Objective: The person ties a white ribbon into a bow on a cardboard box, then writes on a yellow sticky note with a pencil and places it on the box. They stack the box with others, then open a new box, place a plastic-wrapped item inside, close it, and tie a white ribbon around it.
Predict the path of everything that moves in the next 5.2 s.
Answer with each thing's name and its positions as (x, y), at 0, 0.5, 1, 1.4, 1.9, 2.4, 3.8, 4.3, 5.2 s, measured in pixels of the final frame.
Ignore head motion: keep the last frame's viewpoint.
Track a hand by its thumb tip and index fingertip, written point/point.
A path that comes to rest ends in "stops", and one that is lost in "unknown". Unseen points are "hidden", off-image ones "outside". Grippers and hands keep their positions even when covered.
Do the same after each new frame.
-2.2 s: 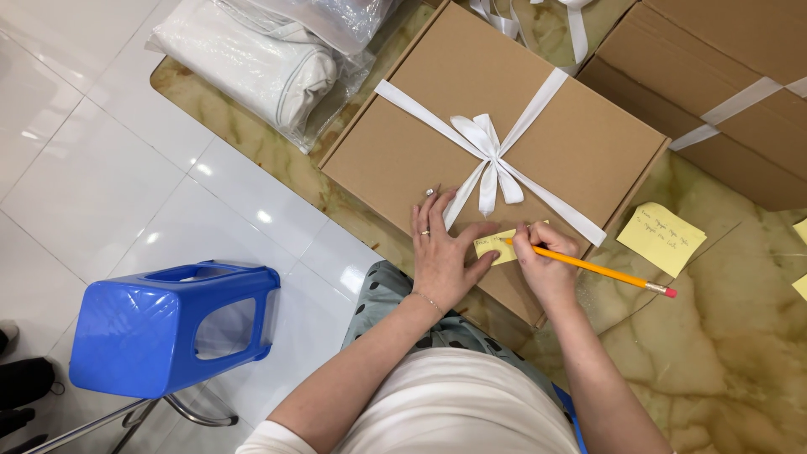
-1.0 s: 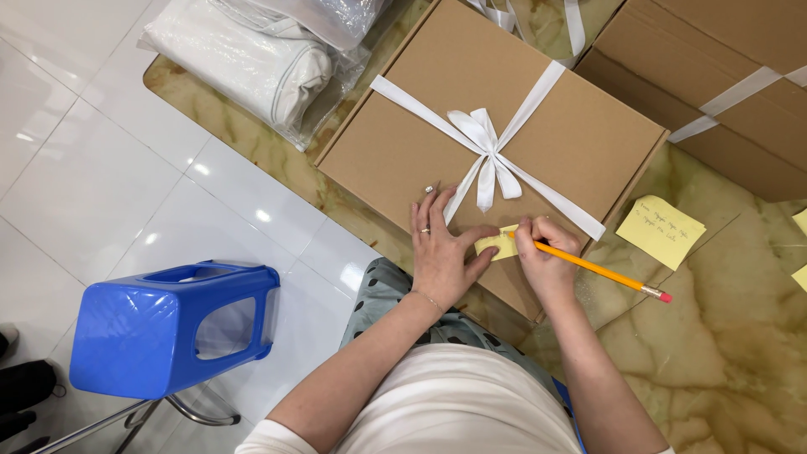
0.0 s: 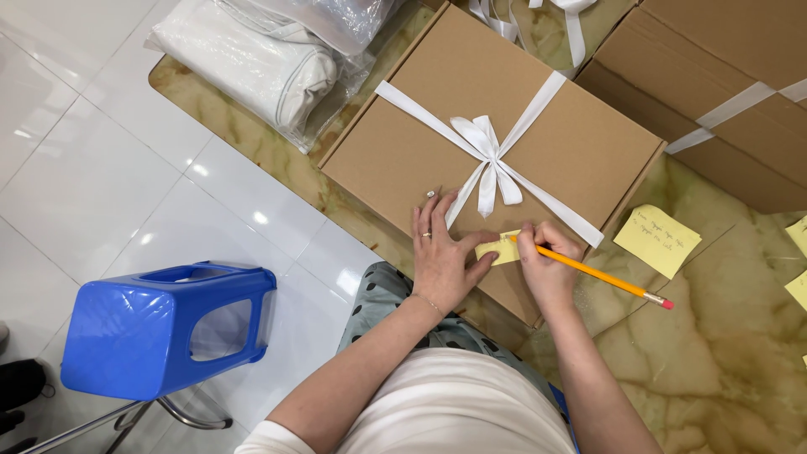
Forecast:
orange pencil with pink eraser: (589, 270) (614, 261) (606, 259) (605, 262) (607, 264) (609, 265) (613, 266) (614, 268) (648, 284)
right hand: (529, 229)/(538, 258) (532, 222)/(546, 250) (535, 225)/(546, 252) (538, 226)/(549, 254) (542, 226)/(552, 254) (545, 225)/(555, 253) (549, 225)/(556, 255) (552, 228)/(558, 255) (591, 219)/(590, 247)

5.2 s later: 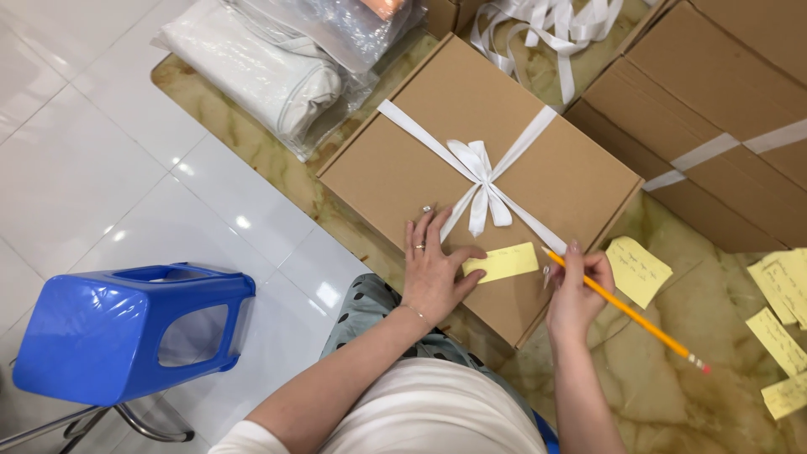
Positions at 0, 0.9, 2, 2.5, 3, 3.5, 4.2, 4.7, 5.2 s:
orange pencil with pink eraser: (625, 309) (535, 342) (552, 303) (552, 304) (558, 304) (571, 302) (566, 296) stops
left hand: (484, 273)/(481, 255) (471, 276)/(469, 253) (471, 278)/(462, 240) (472, 276)/(462, 239) (473, 277)/(466, 241) (472, 278)/(475, 252) stops
right hand: (575, 244)/(574, 270) (498, 271)/(510, 270) (488, 255)/(498, 286) (492, 255)/(502, 286) (498, 255)/(506, 287) (498, 251)/(512, 272) (500, 253)/(511, 283) stops

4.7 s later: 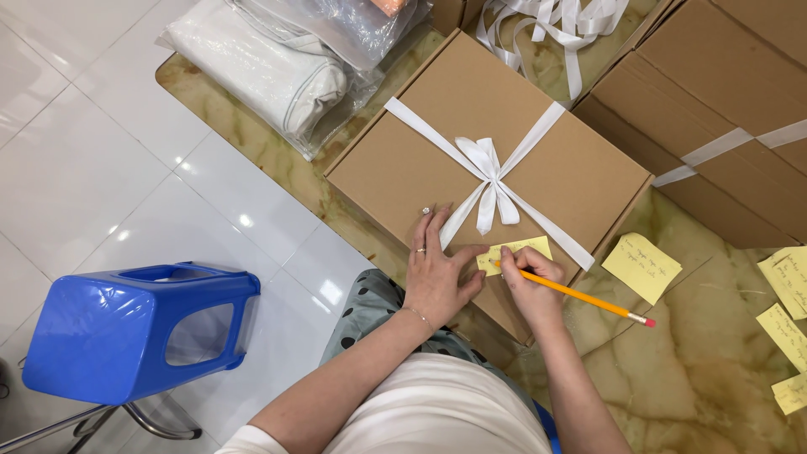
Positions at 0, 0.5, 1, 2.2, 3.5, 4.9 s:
orange pencil with pink eraser: (574, 294) (574, 294) (574, 295) (577, 292) (594, 286) (603, 284)
right hand: (506, 251)/(517, 280) (510, 250)/(521, 281) (514, 251)/(525, 281) (512, 249)/(521, 278) (527, 247)/(535, 274) (533, 243)/(542, 272)

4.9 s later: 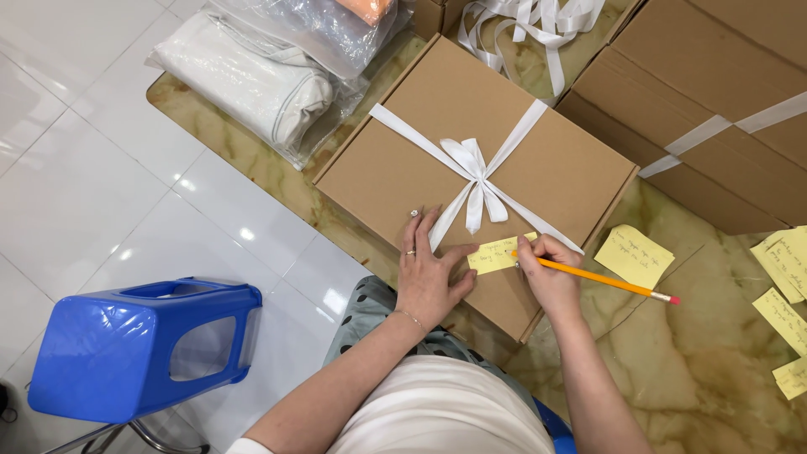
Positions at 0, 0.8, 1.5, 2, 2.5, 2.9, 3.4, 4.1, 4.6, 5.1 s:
orange pencil with pink eraser: (594, 276) (600, 264) (602, 273) (599, 283) (580, 286) (590, 294) (598, 293) (586, 274) stops
left hand: (471, 273)/(474, 248) (470, 272)/(473, 248) (471, 273)/(473, 247) (470, 273)/(473, 247) (471, 272)/(473, 246) (470, 274)/(473, 249) (511, 266)/(517, 243) stops
right hand: (523, 240)/(533, 268) (526, 243)/(537, 272) (530, 240)/(540, 270) (534, 240)/(542, 271) (535, 242)/(544, 271) (539, 242)/(549, 271) (543, 233)/(553, 261) (538, 240)/(546, 265) (541, 239)/(548, 267) (546, 239)/(553, 266)

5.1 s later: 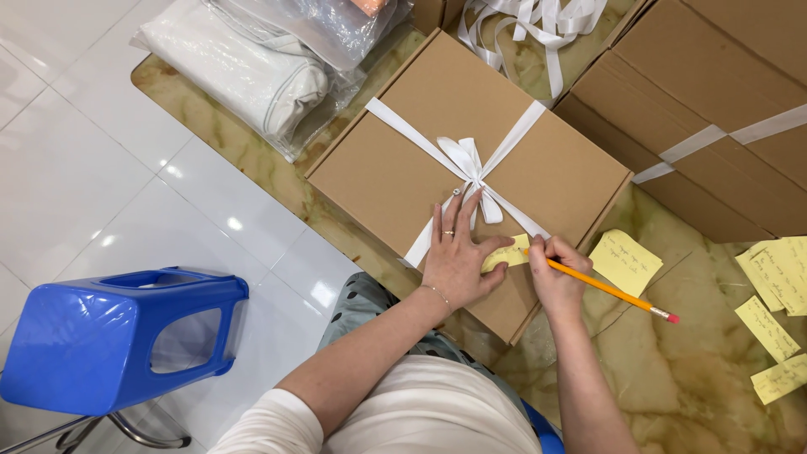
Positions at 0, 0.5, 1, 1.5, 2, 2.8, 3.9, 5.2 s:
orange pencil with pink eraser: (598, 285) (641, 285) (616, 317) (585, 311) (599, 286) stops
yellow sticky note: (507, 253) (508, 254) (497, 253) (502, 249) (536, 269) (541, 213) hidden hidden
left hand: (505, 266)/(509, 242) (501, 265)/(510, 238) (489, 300)/(485, 297) (517, 323)/(517, 267) (495, 325)/(518, 299) (379, 233)/(392, 223) (293, 218)/(310, 215) unknown
right hand: (540, 242)/(546, 269) (559, 237)/(565, 264) (575, 332)/(577, 346) (563, 326)/(581, 346) (604, 313)/(609, 314) (471, 263)/(487, 229) (552, 305)/(569, 271) unknown

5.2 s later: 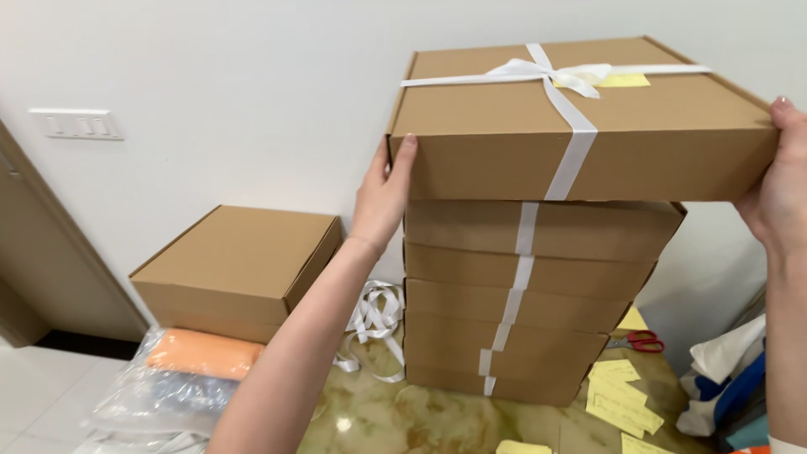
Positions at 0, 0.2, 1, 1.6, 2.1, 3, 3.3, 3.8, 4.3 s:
cardboard box with white ribbon bow: (567, 111) (560, 128) (551, 137) (551, 137) (551, 137) (551, 137) (551, 137) hidden hidden
plain cardboard box: (240, 259) (240, 259) (240, 259) (240, 259) (240, 259) (205, 246) (202, 260) (262, 413) outside
left hand: (409, 138)/(384, 136) (423, 144)/(411, 127) (428, 300)/(402, 282) (401, 396)/(398, 383) (329, 408)/(337, 393) (126, 271)/(140, 282) (104, 304)/(118, 303) outside outside
right hand: (779, 103)/(743, 114) (742, 115)/(696, 125) (657, 307)/(672, 295) (607, 386)/(581, 384) (505, 379)/(485, 384) (272, 271)/(298, 290) (315, 298)/(321, 311) outside outside

